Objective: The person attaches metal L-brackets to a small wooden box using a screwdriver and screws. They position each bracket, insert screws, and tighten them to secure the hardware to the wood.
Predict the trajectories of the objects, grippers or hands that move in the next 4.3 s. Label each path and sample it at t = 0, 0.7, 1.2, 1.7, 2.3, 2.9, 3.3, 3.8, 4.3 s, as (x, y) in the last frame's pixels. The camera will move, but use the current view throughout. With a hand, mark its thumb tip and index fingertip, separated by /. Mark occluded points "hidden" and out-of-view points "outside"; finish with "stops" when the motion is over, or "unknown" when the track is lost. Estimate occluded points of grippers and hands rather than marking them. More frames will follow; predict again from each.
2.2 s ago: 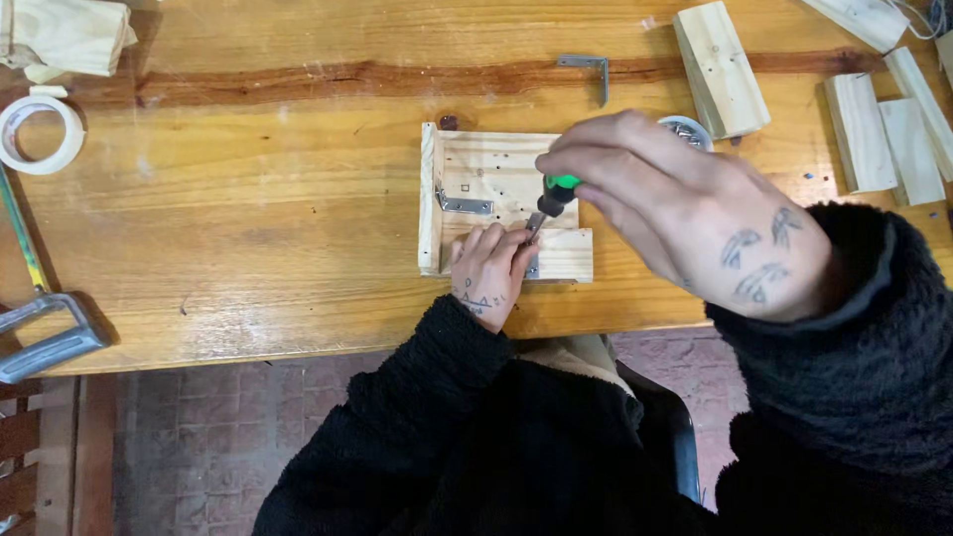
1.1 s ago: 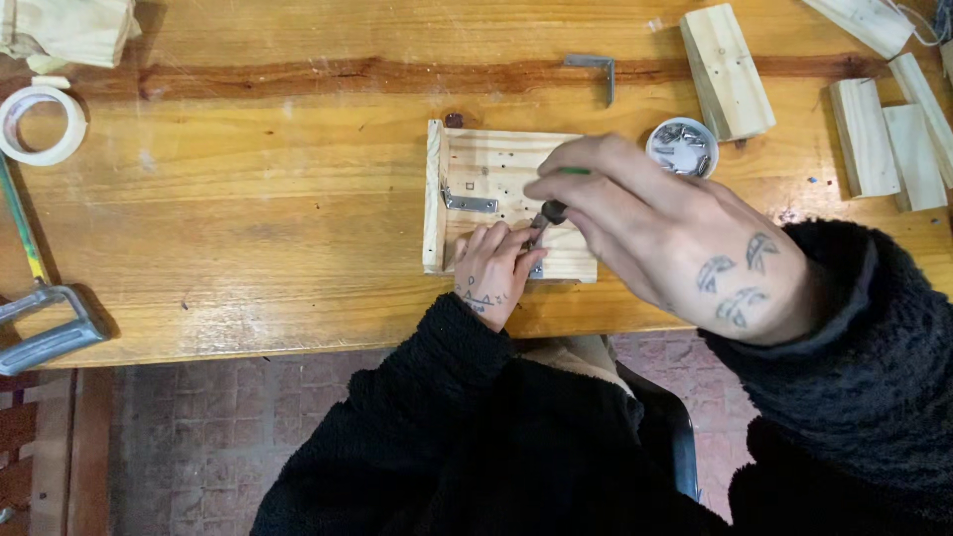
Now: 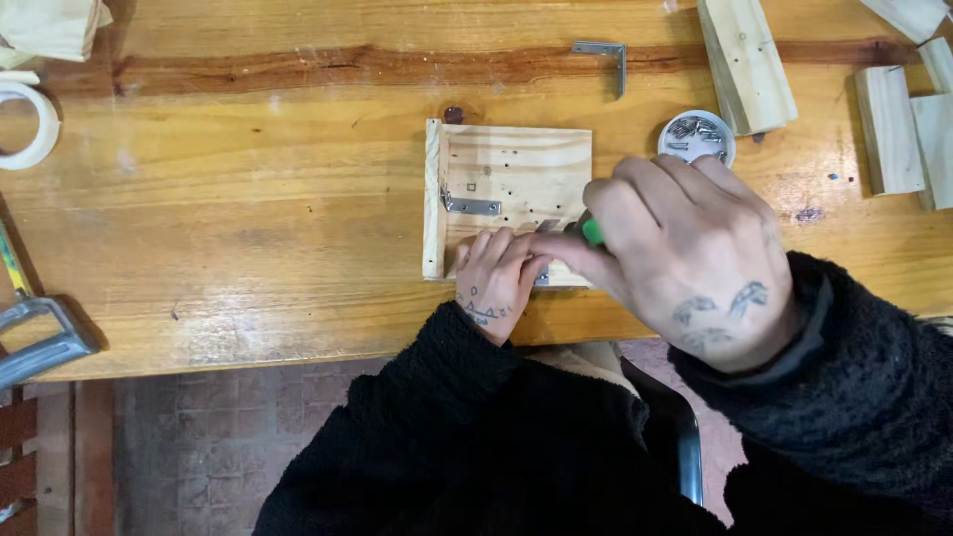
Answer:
green and black screwdriver: (581, 229) (582, 210) (648, 243) (636, 262) (621, 244) (566, 247) (589, 237) (573, 256) (592, 245)
left hand: (549, 255)/(540, 237) (546, 258)/(539, 238) (557, 280)/(540, 263) stops
right hand: (524, 250)/(609, 211) (541, 238)/(606, 187) (641, 244)/(681, 198) (608, 279)/(648, 238) (597, 254)/(630, 196) (563, 272)/(548, 214) (560, 271)/(579, 216) (584, 266)/(565, 203) (557, 280)/(617, 242)

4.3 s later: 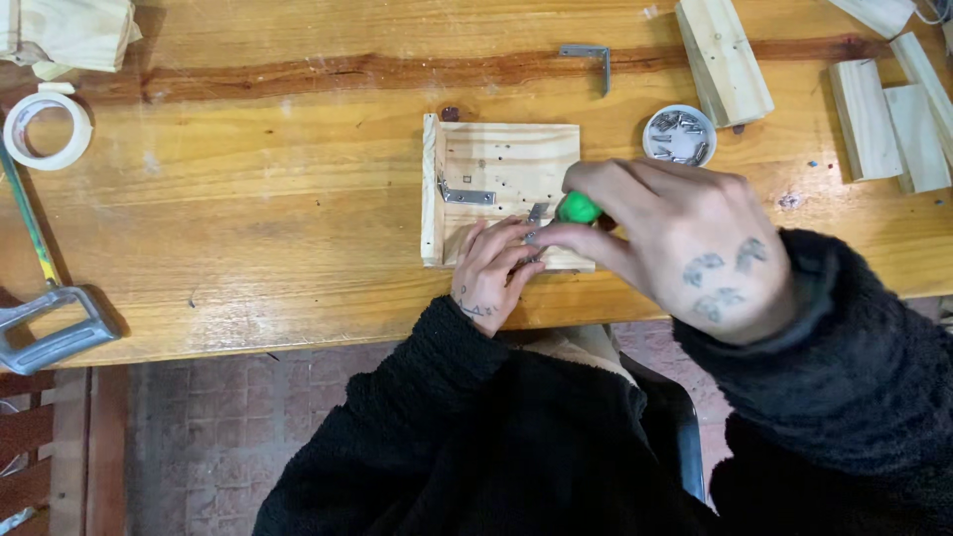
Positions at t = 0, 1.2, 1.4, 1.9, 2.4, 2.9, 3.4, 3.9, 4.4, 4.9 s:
green and black screwdriver: (569, 214) (577, 212) (554, 222) (585, 223) (724, 217) (638, 227) (658, 220) stops
small wooden plank with L-bracket: (545, 252) (540, 244) (538, 248) (538, 244) (535, 245) (544, 270) (540, 296) (506, 262) (503, 254) (511, 255)
left hand: (542, 261)/(536, 251) (542, 260)/(536, 252) (543, 261)/(535, 252) (543, 260)/(536, 251) (545, 280)/(524, 237) (547, 304)/(535, 266) (519, 338)/(503, 295) (430, 271)/(422, 231) (428, 254)/(426, 226) (409, 260)/(396, 250)
right hand: (534, 237)/(585, 201) (554, 217)/(591, 173) (553, 220)/(535, 172) (558, 236)/(614, 208) (716, 246)/(713, 210) (625, 283)/(618, 262) (558, 296)/(550, 273) (528, 261)/(511, 238) (513, 257)/(496, 226) (547, 271)/(543, 217)

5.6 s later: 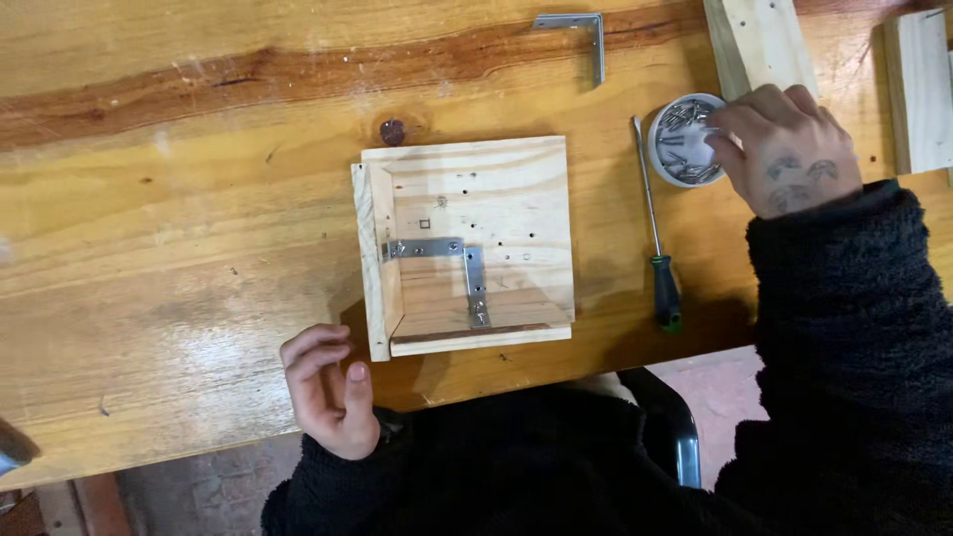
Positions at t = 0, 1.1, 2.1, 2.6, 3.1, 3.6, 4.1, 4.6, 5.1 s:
small metal screw: hidden hidden hidden hidden (700, 132) (599, 186) (478, 252) (461, 262) (457, 270)
right hand: (706, 138)/(711, 127) (471, 283)/(464, 268) (488, 291)/(461, 291) (729, 147)/(728, 131) (700, 133)/(707, 128) (704, 123)/(701, 120) (482, 252)/(468, 240) (464, 264)/(470, 262) (484, 258)/(467, 251)

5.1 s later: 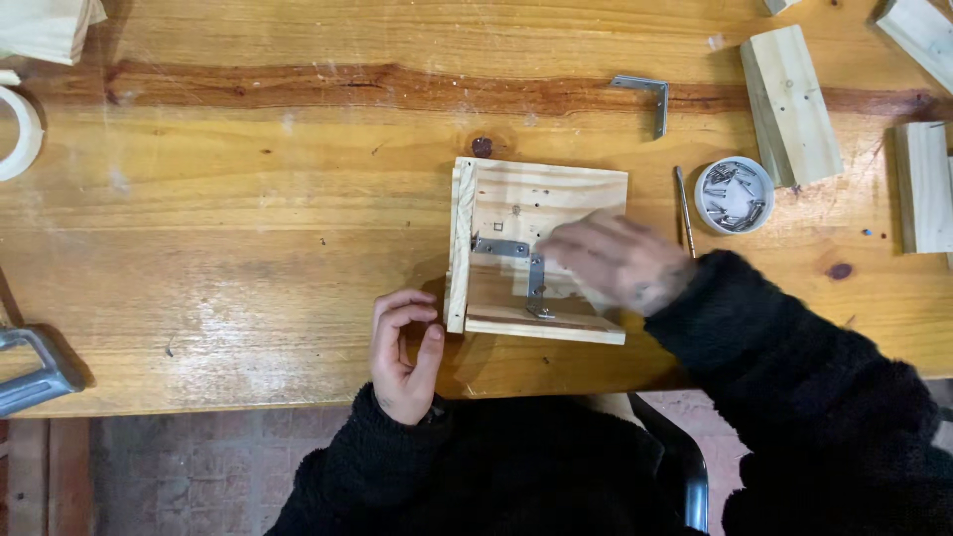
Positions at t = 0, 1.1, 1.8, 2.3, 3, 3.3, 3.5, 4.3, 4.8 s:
green and black screwdriver: (688, 231) (669, 246) (625, 225) (627, 228) (614, 233) (631, 257) (630, 259) (625, 269) (622, 259)
left hand: (434, 320)/(432, 316) (631, 281)/(654, 223) (595, 232)/(589, 228) (607, 240)/(594, 232) (617, 254)/(621, 223) (637, 286)/(618, 250) (614, 281)/(600, 274) (635, 273)/(617, 252) (631, 296)/(631, 244)
right hand: (562, 255)/(548, 247) (659, 281)/(672, 213) (609, 243)/(624, 181) (615, 256)/(627, 187) (611, 265)/(633, 180) (621, 298)/(651, 215) (631, 304)/(629, 251) (653, 287)/(655, 227) (612, 309)/(654, 222)

